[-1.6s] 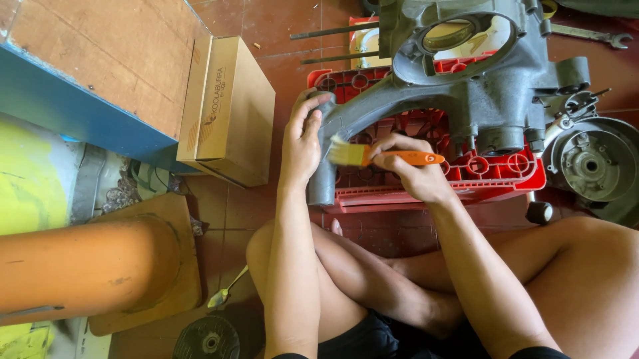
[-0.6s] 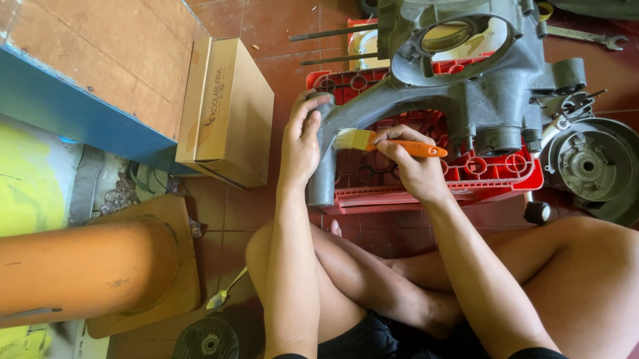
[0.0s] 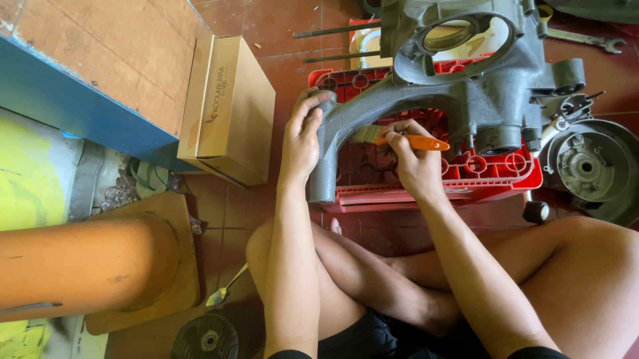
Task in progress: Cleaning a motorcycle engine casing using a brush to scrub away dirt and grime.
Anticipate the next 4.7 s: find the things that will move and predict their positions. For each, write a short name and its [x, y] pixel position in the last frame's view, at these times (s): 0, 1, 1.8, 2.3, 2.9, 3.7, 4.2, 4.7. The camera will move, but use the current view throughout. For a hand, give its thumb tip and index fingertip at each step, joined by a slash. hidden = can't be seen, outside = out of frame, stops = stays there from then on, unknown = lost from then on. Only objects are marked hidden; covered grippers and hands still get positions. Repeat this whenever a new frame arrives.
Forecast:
orange-handled paintbrush: [397, 139] [390, 180] [393, 156] [413, 142] [408, 148] [439, 87] [465, 88] [432, 93]
right hand: [390, 134]/[380, 136] [380, 180]/[372, 172] [375, 162]/[381, 144] [396, 139]/[401, 130] [392, 149]/[392, 140] [418, 88]/[426, 58] [453, 79]/[445, 68] [412, 95]/[404, 88]

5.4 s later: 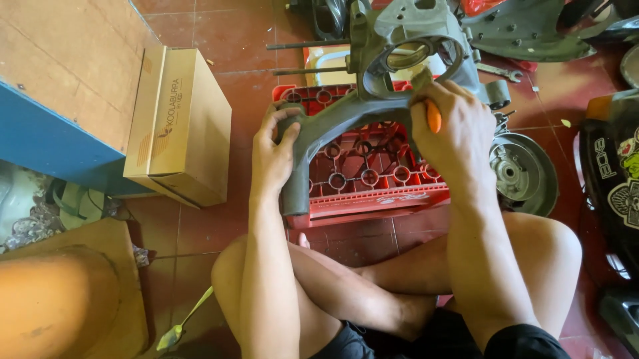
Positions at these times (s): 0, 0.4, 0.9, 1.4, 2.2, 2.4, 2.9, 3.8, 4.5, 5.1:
orange-handled paintbrush: [429, 102] [411, 107] [435, 98] [429, 93] [407, 99] [394, 106] [397, 107] [427, 100] [410, 100] [455, 121]
right hand: [419, 108]/[418, 110] [399, 119]/[391, 110] [416, 97]/[417, 90] [410, 92]/[419, 83] [391, 111]/[382, 100] [384, 114]/[376, 111] [391, 118]/[378, 108] [410, 104]/[405, 89] [384, 115]/[391, 105] [433, 126]/[433, 115]

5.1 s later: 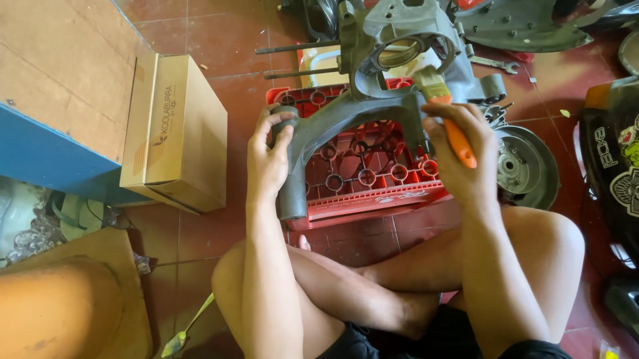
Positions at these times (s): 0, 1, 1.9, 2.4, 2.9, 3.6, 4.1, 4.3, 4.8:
orange-handled paintbrush: [446, 116] [468, 119] [513, 37] [451, 5] [480, 12] [491, 17] [486, 13] [494, 26] [502, 35]
right hand: [424, 121]/[424, 110] [456, 126]/[465, 117] [523, 30]/[521, 34] [486, 8]/[484, 15] [487, 13]/[481, 19] [514, 2]/[503, 7] outside/[523, 6] [523, 1]/[522, 9] [506, 20]/[513, 31]

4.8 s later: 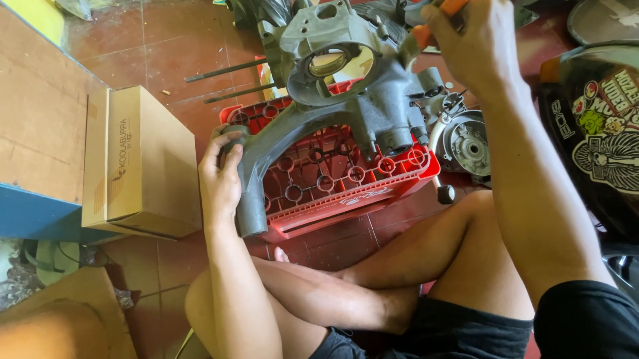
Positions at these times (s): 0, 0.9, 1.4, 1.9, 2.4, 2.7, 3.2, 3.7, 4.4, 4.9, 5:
orange-handled paintbrush: [429, 28] [491, 87] [452, 136] [462, 142] [473, 168] [471, 169] [407, 199] [434, 183] [384, 195] [379, 195] [396, 195]
right hand: [430, 13]/[439, 23] [495, 77]/[497, 80] [447, 146]/[452, 139] [461, 142]/[458, 138] [474, 156]/[469, 167] [477, 158]/[466, 166] [400, 196]/[402, 202] [433, 181]/[423, 192] [375, 208]/[374, 209] [365, 205]/[368, 204] [402, 212]/[383, 199]

